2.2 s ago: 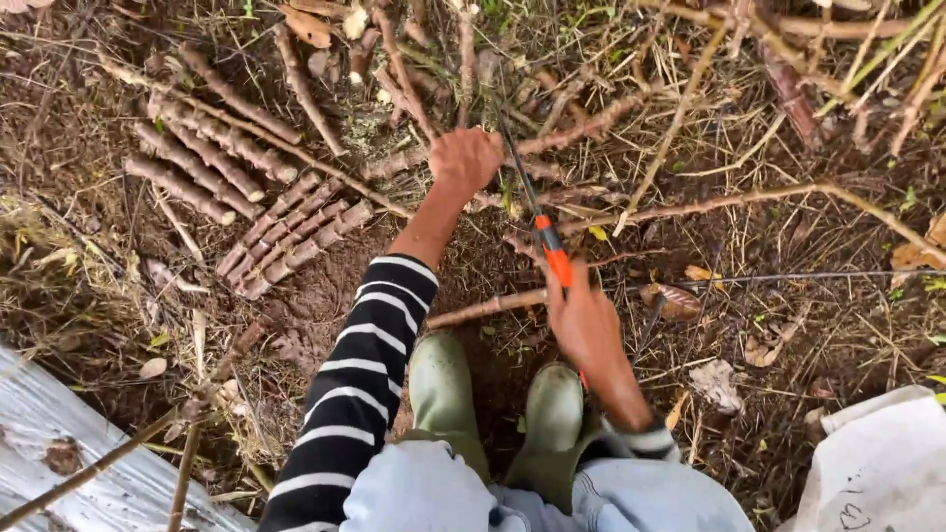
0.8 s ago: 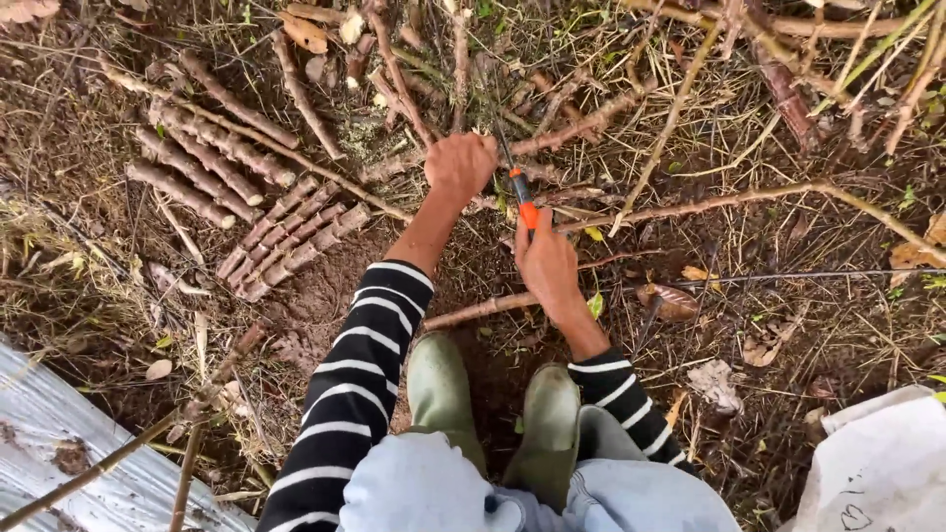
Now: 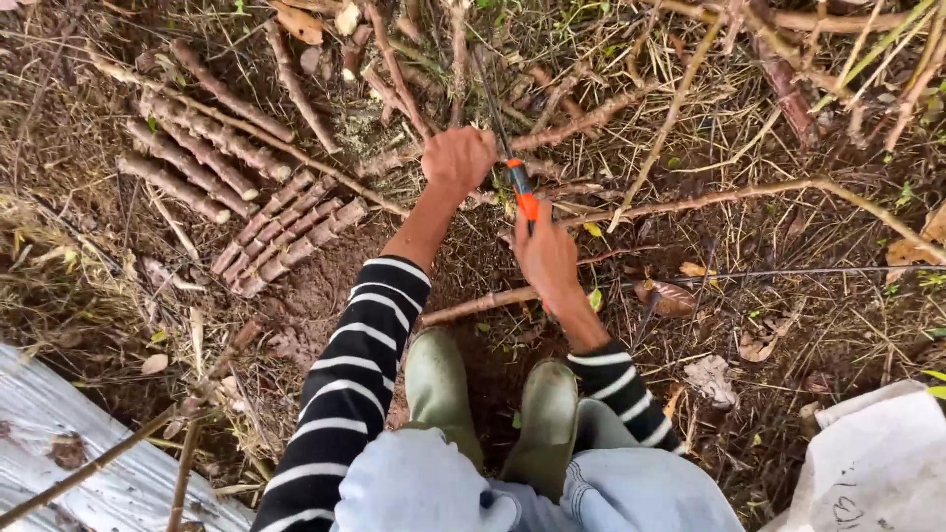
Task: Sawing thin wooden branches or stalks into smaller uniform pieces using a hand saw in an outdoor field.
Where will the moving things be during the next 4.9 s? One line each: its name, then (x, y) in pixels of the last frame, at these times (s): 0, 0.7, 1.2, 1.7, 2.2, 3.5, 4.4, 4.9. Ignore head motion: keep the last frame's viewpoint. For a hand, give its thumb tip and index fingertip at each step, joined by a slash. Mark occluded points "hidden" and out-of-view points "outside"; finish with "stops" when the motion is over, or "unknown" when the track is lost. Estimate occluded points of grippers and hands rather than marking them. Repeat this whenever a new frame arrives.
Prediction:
orange-handled folding saw: (519, 177) (543, 221) (595, 218) (595, 220) (560, 193) (617, 208) (681, 224) (679, 201)
reddish-brown stalk segment: (579, 124) (583, 117) (589, 113) (601, 98) (462, 144) (298, 226) stops
smooth tan stalk piece: (479, 304) (479, 304) (479, 304) (479, 304) (479, 304) (531, 280) (613, 266) (598, 260)
left hand: (478, 135)/(472, 156) (476, 137)/(474, 159) (541, 187)/(512, 197) (526, 135)/(534, 115) (405, 182)/(404, 161) (503, 303)/(508, 283) (619, 272)/(632, 274) (627, 224)/(633, 204)
right hand: (519, 214)/(530, 214) (546, 260)/(551, 259) (586, 255)/(602, 253) (586, 254)/(605, 254) (545, 243)/(565, 233) (595, 262)/(624, 259) (700, 283)/(720, 282) (669, 234)/(707, 236)

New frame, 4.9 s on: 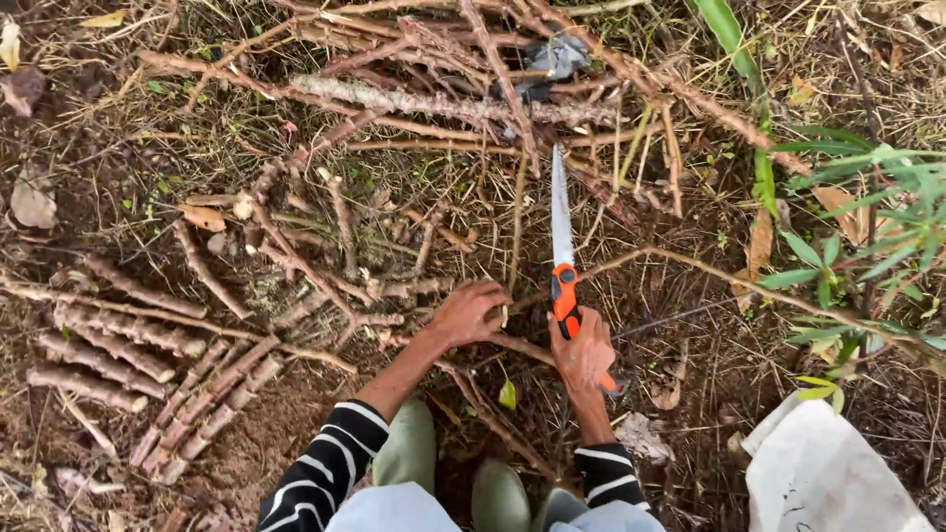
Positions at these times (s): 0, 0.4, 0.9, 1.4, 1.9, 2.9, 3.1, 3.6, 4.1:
orange-handled folding saw: (563, 284) (557, 225) (540, 303) stops
long knobby pale stalk: (451, 106) (451, 106) (442, 101) (447, 193) (436, 263) (403, 322) (408, 321) (383, 330) (360, 355)
long thin pinkish branch: (500, 74) (500, 74) (500, 74) (500, 74) (500, 74) (520, 211) (504, 214) (498, 218) (479, 224)
left hand: (507, 320)/(509, 301) (460, 226)/(462, 213) (395, 172)/(392, 151) (388, 225)/(371, 208) (384, 291)/(391, 270) (359, 352)/(335, 341) (354, 360)/(346, 334) (462, 306)/(457, 289) (433, 321)/(430, 319)
right hand: (549, 317)/(580, 312) (512, 241)/(528, 235) (476, 119)/(465, 97) (480, 205)/(458, 191) (472, 261)/(454, 248) (509, 310)/(518, 303) (500, 312)/(514, 305) (498, 315)/(511, 330) (489, 320)/(496, 335)

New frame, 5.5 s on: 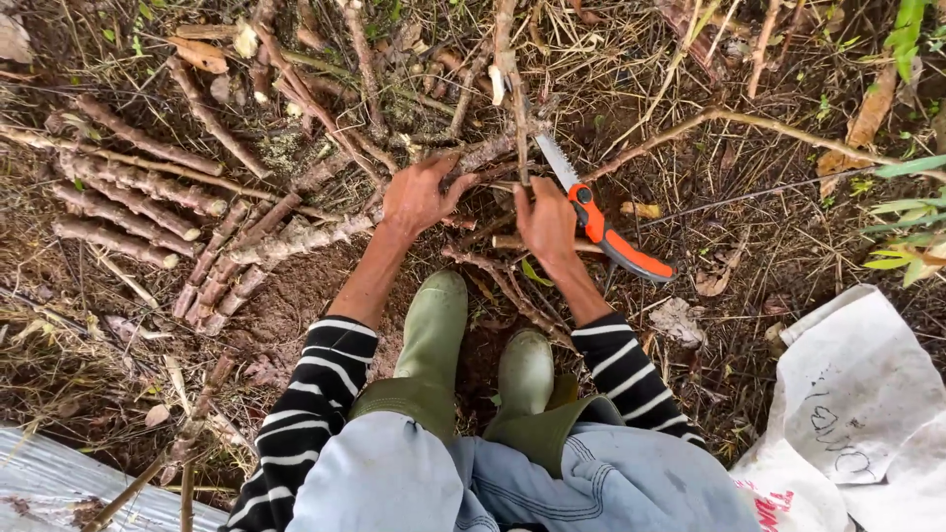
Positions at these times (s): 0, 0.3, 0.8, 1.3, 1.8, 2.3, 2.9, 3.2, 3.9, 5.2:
orange-handled folding saw: (582, 199) (582, 199) (582, 199) (582, 199) (582, 199) (582, 199) (566, 192) (575, 197) (552, 240) (475, 179)
long knobby pale stalk: (387, 210) (340, 214) (291, 216) (363, 194) (362, 176) (354, 254) (358, 222) (348, 212) (345, 221) (348, 257)
long thin pinkish branch: (510, 74) (538, 71) (482, 84) stops
left hand: (475, 176)/(458, 163) (433, 195)/(418, 181) (403, 234)/(395, 216) (430, 264)/(447, 237) (397, 192)/(367, 177) (346, 271)/(349, 244) (341, 261)/(332, 241) (380, 229)/(339, 207) (438, 168)/(405, 134) (412, 187)/(419, 159)
right hand: (515, 192)/(522, 186) (537, 190)/(536, 198) (513, 200)/(495, 184) (464, 301)/(461, 261) (398, 333)/(397, 300) (436, 219)/(435, 196) (571, 216)/(574, 207) (579, 229)/(592, 212) (547, 264)/(564, 264) (490, 231)/(494, 202)

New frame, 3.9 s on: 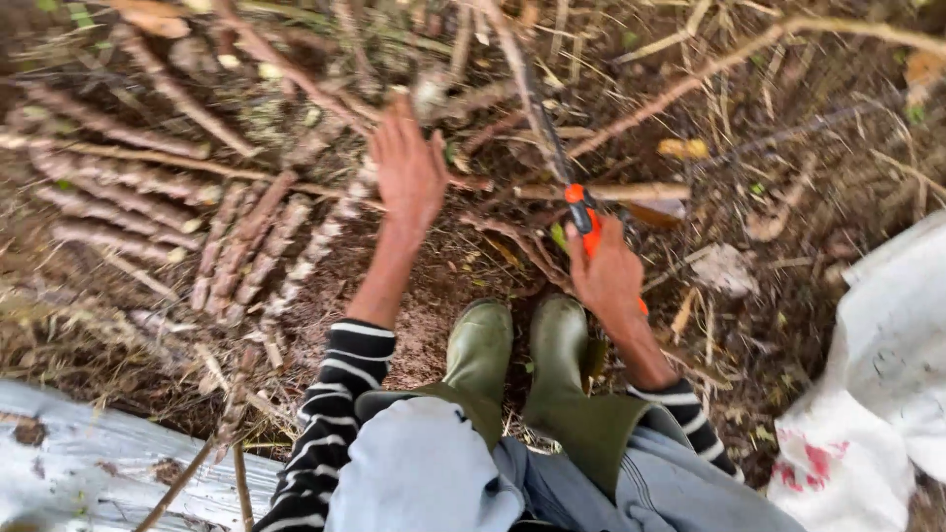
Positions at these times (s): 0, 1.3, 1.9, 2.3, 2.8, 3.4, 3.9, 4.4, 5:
orange-handled folding saw: (579, 207) (495, 151) (484, 131) (480, 151) (442, 174) (508, 146) (516, 137) (496, 149) (493, 137)
long knobby pale stalk: (347, 204) (356, 241) (337, 242) (328, 259) (315, 263) (332, 257) (362, 243) (363, 229) (374, 233)
left hand: (442, 131)/(400, 95) (415, 156)/(420, 122) (405, 166)/(400, 133) (394, 164)/(382, 171) (376, 164)/(375, 193) (422, 179)/(408, 187) (443, 130)/(431, 150) (451, 113)/(436, 152) (458, 113)/(435, 127)
right hand: (574, 231)/(593, 228) (507, 201)/(509, 167) (499, 182)/(494, 153) (494, 212)/(493, 185) (467, 215)/(468, 189) (519, 197)/(523, 173) (524, 188)/(533, 164) (514, 194)/(520, 165) (509, 182)/(515, 153)

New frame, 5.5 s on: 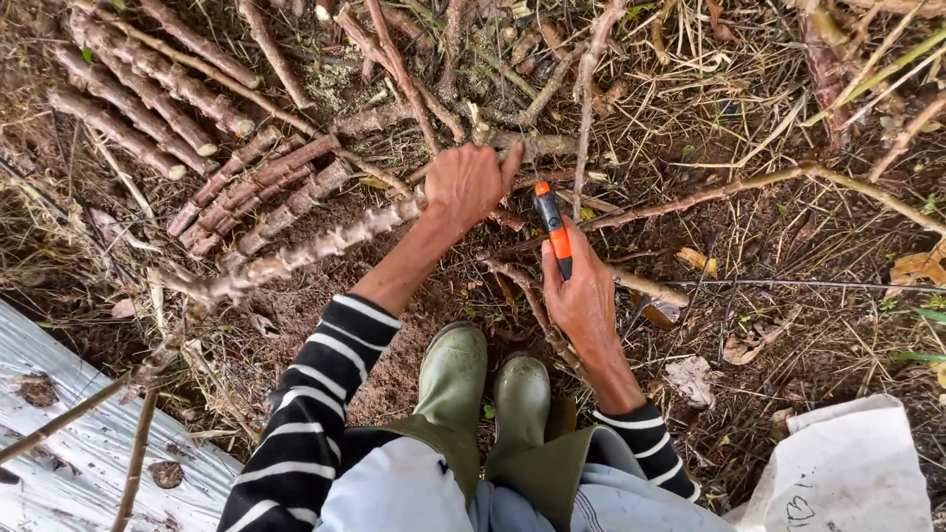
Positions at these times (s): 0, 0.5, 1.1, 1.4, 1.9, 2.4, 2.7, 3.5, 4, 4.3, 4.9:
orange-handled folding saw: (547, 205) (552, 248) (538, 221) (531, 188) (547, 260) (534, 201) (548, 248) (538, 193) (536, 205) (529, 180) (549, 255)
long knobby pale stalk: (370, 226) (364, 198) (356, 190) (356, 192) (360, 192) (359, 197) (356, 197) (358, 196) stops
left hand: (515, 151)/(481, 183) (487, 128)/(474, 162) stops
right hand: (550, 251)/(562, 226) (547, 294)/(554, 280) (527, 266)/(537, 262) (521, 232)/(535, 232) (537, 303)/(546, 303) (526, 239)/(536, 234) (537, 290)/(549, 289) (527, 231)/(535, 234) (525, 246)/(538, 252) (522, 221)/(530, 226) (532, 299)/(543, 305)

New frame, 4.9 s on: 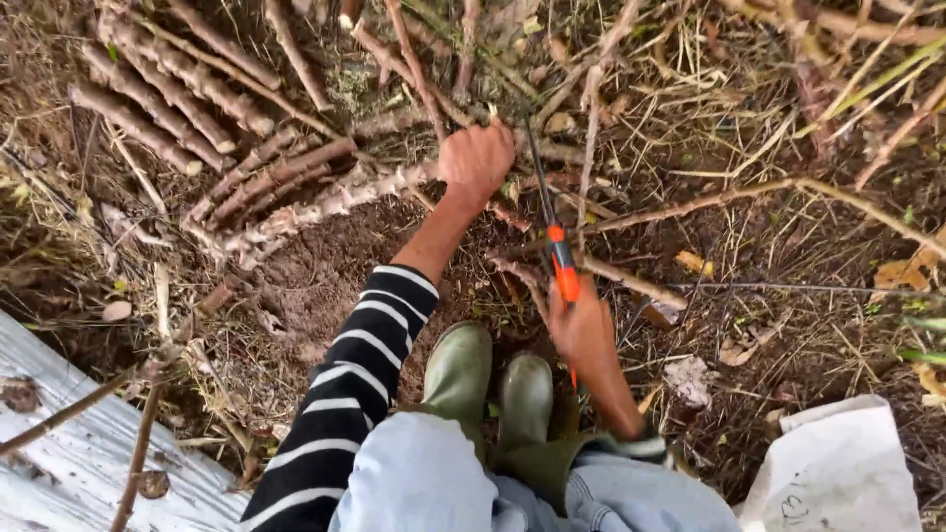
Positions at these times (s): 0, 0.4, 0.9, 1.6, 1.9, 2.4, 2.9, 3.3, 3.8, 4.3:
orange-handled folding saw: (560, 248) (558, 233) (544, 183) (541, 181) (554, 231) (543, 189) (560, 268) (564, 274) (553, 231) (543, 196)
right hand: (544, 290)/(553, 297) (543, 269)/(554, 275) (534, 226)/(546, 226) (535, 218)/(541, 223) (539, 269)/(547, 272) (529, 231)/(542, 236) (542, 307)/(557, 314) (548, 316)/(562, 318) (545, 271)/(552, 271) (535, 237)/(541, 239)

